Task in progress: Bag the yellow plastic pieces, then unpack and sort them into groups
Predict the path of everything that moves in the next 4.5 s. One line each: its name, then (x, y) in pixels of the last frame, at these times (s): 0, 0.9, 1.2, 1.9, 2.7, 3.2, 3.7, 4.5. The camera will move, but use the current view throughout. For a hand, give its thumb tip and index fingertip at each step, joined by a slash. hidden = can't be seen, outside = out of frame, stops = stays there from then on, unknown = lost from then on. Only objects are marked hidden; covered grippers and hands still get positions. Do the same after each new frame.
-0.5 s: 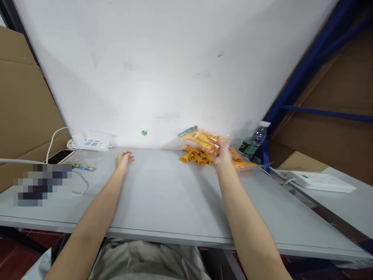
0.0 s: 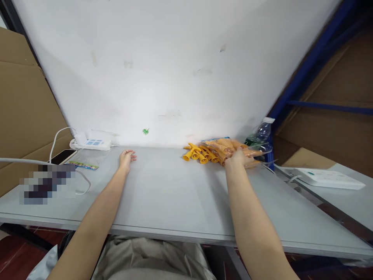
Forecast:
clear bag with colorful header: (89, 160) (89, 160) (108, 153) (144, 150) (140, 154) stops
yellow plastic piece: hidden hidden (193, 149) (188, 149) (177, 156) (177, 156) (177, 156) (180, 150)
left hand: (133, 152)/(132, 151) (123, 158)/(114, 151) (133, 158)/(130, 154) (148, 162)/(148, 163) (96, 163)/(86, 155) unknown

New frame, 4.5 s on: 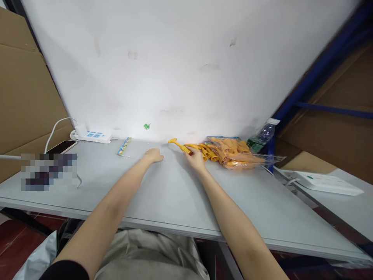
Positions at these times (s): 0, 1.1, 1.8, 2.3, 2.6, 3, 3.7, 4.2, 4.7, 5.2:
clear bag with colorful header: (140, 149) (149, 151) (154, 154) (142, 156) (142, 156) (142, 156) (146, 159) (151, 162) (144, 157) (142, 156)
yellow plastic piece: (180, 146) (157, 153) (145, 155) (141, 160) (142, 160) (142, 160) (145, 162) (152, 166) (143, 162) (142, 161)
yellow plastic piece: hidden (192, 147) (192, 147) (191, 147) (191, 146) (176, 145) (161, 154) (156, 155) (146, 150) (144, 149)
yellow plastic piece: hidden hidden hidden hidden hidden hidden (198, 151) (198, 151) (194, 148) (184, 155)
left hand: (162, 158)/(160, 157) (132, 142)/(134, 143) (134, 144)/(137, 141) (136, 149)/(136, 145) (139, 151)/(138, 145) (139, 152)/(139, 146) (143, 153)/(143, 148) (151, 157)/(152, 152) (141, 152)/(142, 149) (140, 152)/(140, 148)
right hand: (184, 152)/(183, 148) (162, 157)/(164, 155) (152, 159)/(148, 152) (191, 149)/(192, 147) (189, 154)/(190, 151) (183, 150)/(182, 145) (168, 158)/(167, 154) (160, 158)/(161, 153) (188, 150)/(186, 145) (190, 154)/(186, 149)

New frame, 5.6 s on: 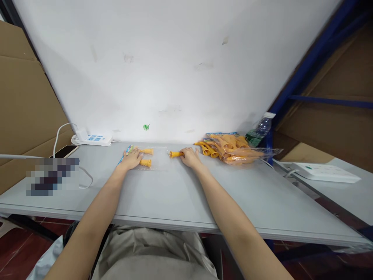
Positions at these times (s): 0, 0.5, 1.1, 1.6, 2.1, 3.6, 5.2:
yellow plastic piece: (177, 154) (176, 151) (165, 159) (164, 154) (159, 154) (152, 149) hidden
yellow plastic piece: hidden hidden (203, 147) (203, 147) (203, 147) (184, 152) (158, 156)
right hand: (182, 155)/(179, 153) (181, 154)/(180, 155) (171, 161)/(169, 161) (170, 157)/(170, 161) (167, 157)/(167, 160) (188, 150)/(183, 148) (165, 160)/(160, 158)

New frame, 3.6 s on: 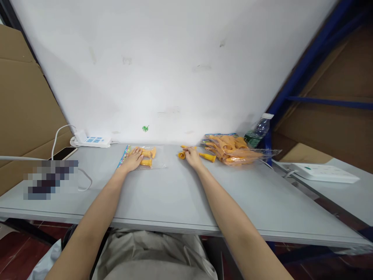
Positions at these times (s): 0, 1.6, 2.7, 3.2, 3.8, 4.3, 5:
clear bag with colorful header: (143, 157) (148, 160) (150, 160) (149, 158) (146, 157) (147, 158) (150, 161)
yellow plastic piece: (184, 153) (158, 158) (151, 162) hidden hidden hidden hidden
yellow plastic piece: (206, 156) (206, 156) (206, 156) (206, 157) (185, 153) (169, 156) (155, 160)
left hand: (142, 155)/(142, 150) (146, 154)/(148, 150) (139, 150)/(140, 146) (138, 153)/(137, 146) (137, 150)/(135, 145) (136, 149)/(136, 145) (142, 150)/(143, 147)
right hand: (187, 151)/(182, 149) (164, 161)/(159, 159) (162, 161)/(163, 160) (193, 151)/(194, 146) (186, 155)/(186, 155) (176, 159)/(173, 157) (160, 163)/(157, 160)

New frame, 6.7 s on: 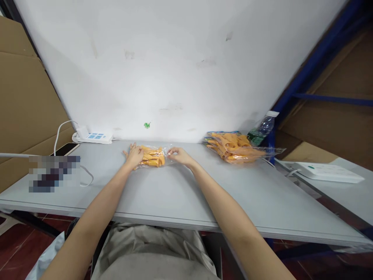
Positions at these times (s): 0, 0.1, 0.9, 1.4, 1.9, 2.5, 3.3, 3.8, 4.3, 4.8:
clear bag with colorful header: (152, 156) (152, 159) (159, 167) (158, 168) (157, 170) (157, 171) (156, 175) (182, 140) (239, 137) (236, 136)
left hand: (142, 150)/(144, 151) (143, 150)/(144, 153) (152, 148)/(150, 151) (148, 146)/(145, 147) (148, 150)/(144, 150) (146, 151)/(145, 151) (153, 148)/(149, 148) (133, 147)/(133, 145) (135, 147)/(134, 145) (136, 148)/(135, 145)
right hand: (167, 156)/(169, 157) (171, 153)/(172, 155) (173, 150)/(177, 152) (173, 151)/(176, 152) (170, 152)/(172, 151) (174, 156)/(174, 157) (162, 160)/(161, 161) (192, 134)/(191, 134) (238, 127)/(231, 132) (255, 132)/(270, 121)

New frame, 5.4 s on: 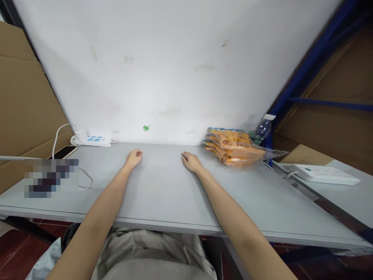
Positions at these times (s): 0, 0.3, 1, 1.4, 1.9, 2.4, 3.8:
clear bag with colorful header: (234, 139) (234, 139) (234, 139) (234, 139) (234, 139) (233, 138) (162, 156)
left hand: (141, 156)/(142, 154) (144, 158)/(147, 154) (118, 148)/(110, 141) (90, 151)/(76, 146) (104, 150)/(97, 142) (147, 157)/(149, 153) (146, 160)/(148, 152)
right hand: (182, 158)/(180, 154) (182, 158)/(180, 155) (182, 159)/(180, 155) (183, 158)/(180, 155) (188, 151)/(186, 149) (222, 139)/(212, 138) (177, 148)/(173, 156)

